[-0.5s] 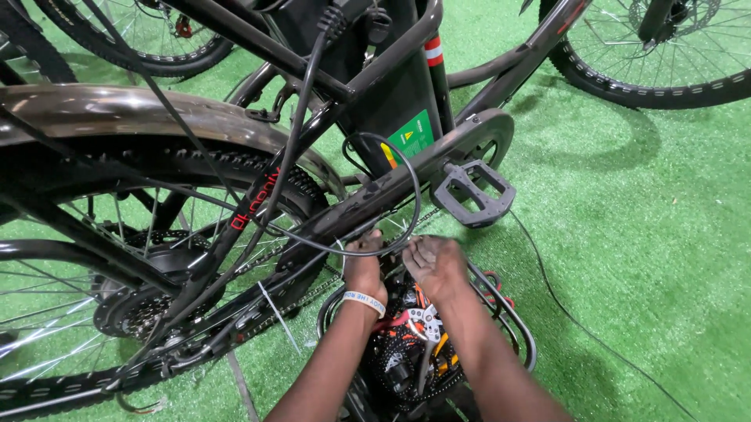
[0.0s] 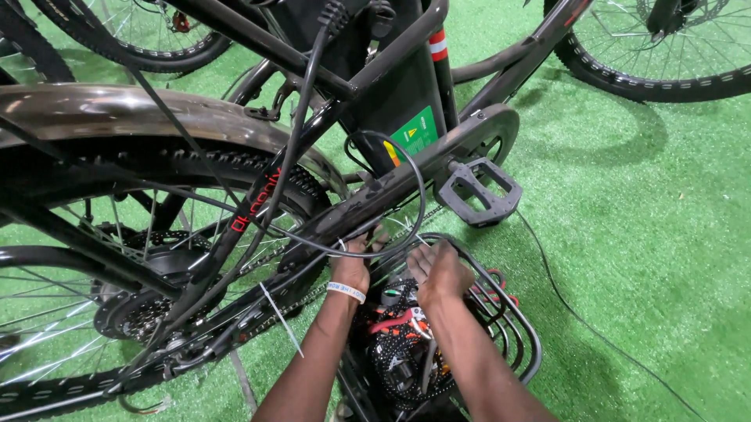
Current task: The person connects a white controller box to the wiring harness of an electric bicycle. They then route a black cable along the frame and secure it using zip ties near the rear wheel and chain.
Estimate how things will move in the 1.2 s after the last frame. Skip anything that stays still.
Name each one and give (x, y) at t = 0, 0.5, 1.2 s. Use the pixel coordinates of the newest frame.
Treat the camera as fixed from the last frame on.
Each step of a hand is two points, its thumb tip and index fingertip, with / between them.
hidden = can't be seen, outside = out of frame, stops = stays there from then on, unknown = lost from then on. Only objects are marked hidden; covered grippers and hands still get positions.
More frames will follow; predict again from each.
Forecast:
right hand: (448, 242)/(439, 248) (433, 234)/(431, 237) (395, 216)/(401, 217)

